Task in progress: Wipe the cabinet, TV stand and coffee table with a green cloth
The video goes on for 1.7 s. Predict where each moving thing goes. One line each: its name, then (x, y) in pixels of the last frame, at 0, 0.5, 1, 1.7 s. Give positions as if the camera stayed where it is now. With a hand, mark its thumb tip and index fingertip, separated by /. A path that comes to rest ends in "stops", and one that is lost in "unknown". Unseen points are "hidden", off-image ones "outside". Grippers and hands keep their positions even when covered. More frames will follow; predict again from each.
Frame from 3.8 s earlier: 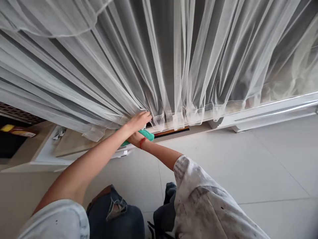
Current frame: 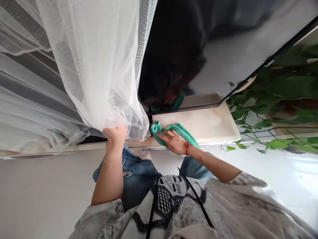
green cleaning cloth: (174, 133) (211, 128) (219, 127) (201, 134)
white sheer TV cover: (90, 73) (89, 82) (105, 89) (120, 103)
left hand: (119, 110)/(119, 104) (106, 115)/(95, 110) (123, 116)/(122, 114) (143, 127)/(141, 126)
right hand: (164, 139)/(154, 132) (202, 119)/(203, 110) (211, 129)/(214, 119) (192, 143)/(191, 133)

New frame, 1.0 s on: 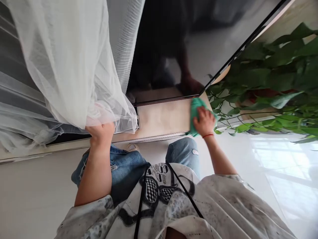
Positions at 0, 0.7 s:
green cleaning cloth: (200, 116) (184, 123)
white sheer TV cover: (72, 73) (92, 89)
left hand: (100, 107)/(99, 105) (124, 117)/(123, 117)
right hand: (193, 117)/(196, 108) (176, 132)/(176, 122)

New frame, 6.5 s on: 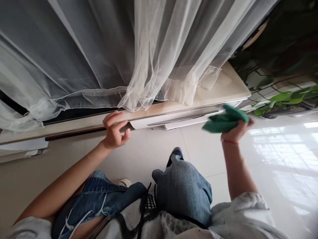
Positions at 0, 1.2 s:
left hand: (129, 129)/(126, 121) (232, 198)/(245, 191)

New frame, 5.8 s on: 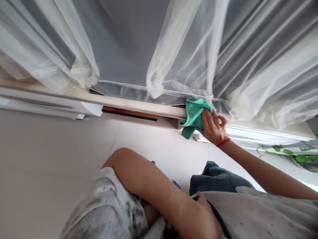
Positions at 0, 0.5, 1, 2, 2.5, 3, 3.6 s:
green cleaning cloth: (195, 116) (179, 125) (153, 140) hidden hidden hidden hidden

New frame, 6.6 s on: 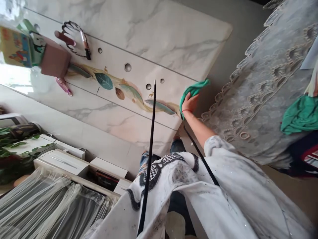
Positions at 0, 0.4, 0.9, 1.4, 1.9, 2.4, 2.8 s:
green cleaning cloth: (191, 93) (158, 163) (135, 162) (96, 159) (37, 131) (73, 108) (116, 121)
right hand: (191, 93)/(197, 95) (159, 148)/(161, 152) unknown

